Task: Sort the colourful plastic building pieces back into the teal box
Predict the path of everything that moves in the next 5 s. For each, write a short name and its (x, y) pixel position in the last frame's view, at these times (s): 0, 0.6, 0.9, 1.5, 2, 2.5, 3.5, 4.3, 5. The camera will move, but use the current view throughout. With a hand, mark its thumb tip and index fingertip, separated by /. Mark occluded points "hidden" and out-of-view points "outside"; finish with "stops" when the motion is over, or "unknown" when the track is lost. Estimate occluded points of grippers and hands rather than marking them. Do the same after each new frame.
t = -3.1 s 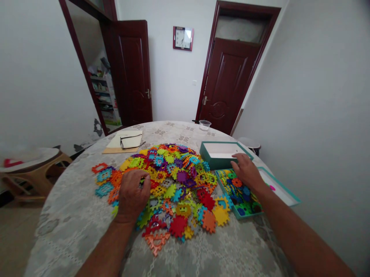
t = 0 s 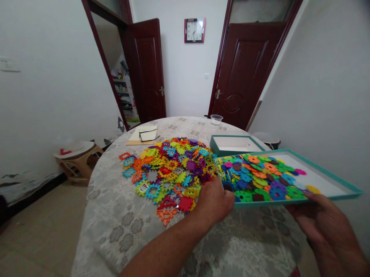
shallow teal box lid: (275, 177) (217, 139) (216, 133) (198, 125) (194, 118) (203, 113) (276, 184) (261, 178) (257, 179)
batch of round snowflake pieces: (258, 178) (203, 147) (191, 147) (176, 153) stops
left hand: (224, 193)/(225, 191) (188, 168)/(191, 168) (188, 167)/(189, 163) (196, 161)/(195, 163) (196, 159)/(196, 160) (196, 166)/(194, 163) (186, 168)/(189, 165) (188, 170)/(191, 168) (191, 174)/(195, 172)
right hand: (296, 187)/(298, 178) (222, 135)/(227, 134) (213, 130)/(218, 128) (196, 126)/(204, 121) (194, 125)/(202, 120) (205, 129)/(214, 124) (302, 198)/(306, 194) (281, 194)/(281, 201) (263, 204)/(268, 210)

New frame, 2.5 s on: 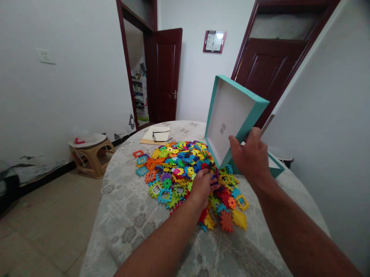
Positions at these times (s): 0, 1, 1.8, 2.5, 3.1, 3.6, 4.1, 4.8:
shallow teal box lid: (230, 122) (295, 205) (277, 196) (274, 196) stops
batch of round snowflake pieces: (185, 158) (185, 158) (185, 158) (185, 158) (185, 158) (185, 158) (189, 156) (193, 157)
pile of colourful building pieces: (185, 177) (185, 177) (185, 177) (185, 177) (185, 177) (194, 178) (190, 175) (189, 175)
left hand: (213, 174)/(210, 170) (204, 175)/(206, 172) (205, 177)/(208, 176) (208, 182)/(212, 180) (203, 181)/(208, 178) (204, 182)/(209, 180) (199, 175)/(200, 168) (191, 159)/(187, 155)
right hand: (232, 138)/(242, 135) (327, 226)/(331, 222) (301, 218)/(301, 226) (281, 226)/(287, 234) (274, 242)/(277, 248) (232, 243)/(221, 220) (203, 209)/(199, 191) (209, 201)/(204, 188)

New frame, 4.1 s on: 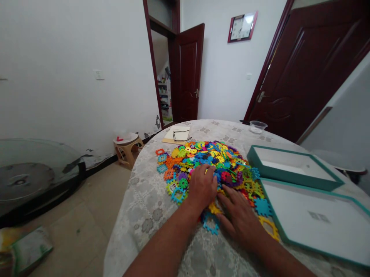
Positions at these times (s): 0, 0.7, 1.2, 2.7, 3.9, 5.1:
pile of colourful building pieces: (208, 175) (209, 175) (208, 174) (208, 175) (207, 171) (205, 168)
left hand: (216, 178)/(217, 170) (209, 160)/(205, 154) (216, 169)/(209, 165) (200, 200)/(195, 180) (220, 224)/(218, 190) (198, 214)/(203, 187)
right hand: (219, 214)/(216, 195) (226, 207)/(222, 193) (230, 205)/(224, 190) (232, 201)/(227, 187) (235, 210)/(229, 191) (216, 197)/(213, 184)

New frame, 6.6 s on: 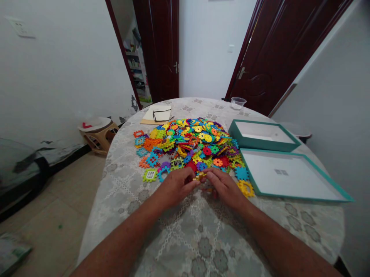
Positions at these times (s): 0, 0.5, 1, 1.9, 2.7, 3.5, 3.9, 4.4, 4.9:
stack of yellow, orange and grey square pieces: (201, 177) (200, 182) (197, 182) (206, 184) (205, 187) (204, 186) (204, 191) (207, 190) (208, 187)
left hand: (199, 182)/(193, 185) (198, 191)/(199, 188) (195, 190)/(192, 191) (198, 194)/(205, 180) (199, 193)/(204, 188) (201, 193)/(205, 184) (200, 195)/(205, 193) (204, 197)/(208, 189) (203, 196)/(209, 187)
right hand: (208, 174)/(201, 177) (208, 185)/(201, 179) (206, 184)/(204, 179) (215, 183)/(207, 181) (217, 184)/(213, 176) (210, 184)/(206, 180) (220, 190)/(214, 186) (234, 191)/(232, 183) (219, 183)/(217, 185)

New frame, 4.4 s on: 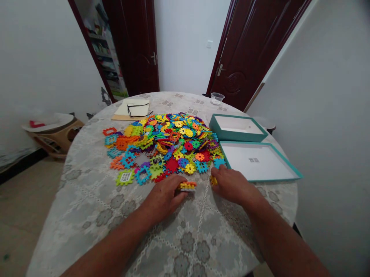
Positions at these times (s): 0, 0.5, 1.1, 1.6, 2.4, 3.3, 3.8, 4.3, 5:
left hand: (185, 193)/(189, 185) (184, 193)/(190, 183) (181, 195)/(188, 186) (184, 191)/(187, 174) (185, 191)/(188, 176) (184, 191)/(188, 174) (184, 190)/(188, 175) (184, 190)/(186, 171) (179, 190)/(185, 170)
right hand: (215, 183)/(213, 176) (200, 178)/(198, 180) (194, 190)/(185, 179) (189, 176)/(185, 176) (204, 188)/(188, 173) (193, 177)/(186, 169) (197, 179)/(188, 179) (194, 177)/(188, 177) (188, 189)/(185, 180)

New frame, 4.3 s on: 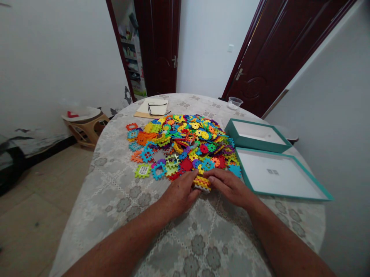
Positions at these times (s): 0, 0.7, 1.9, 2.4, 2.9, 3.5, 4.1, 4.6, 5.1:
red square piece: (186, 165) (186, 165) (186, 165) (186, 165) (186, 165) (189, 168) (191, 171) (192, 175) hidden
light blue square window piece: (208, 165) (208, 165) (208, 165) (208, 165) (208, 165) (209, 173) (217, 170) (219, 174) (203, 187)
left hand: (197, 191)/(201, 173) (192, 190)/(200, 171) (194, 189)/(203, 177) (149, 147)/(153, 142) (156, 148)/(159, 146) (187, 176)/(189, 166) (185, 167)/(184, 169) (189, 175)/(192, 178) (198, 191)/(201, 189)
right hand: (209, 179)/(203, 178) (202, 190)/(199, 181) unknown

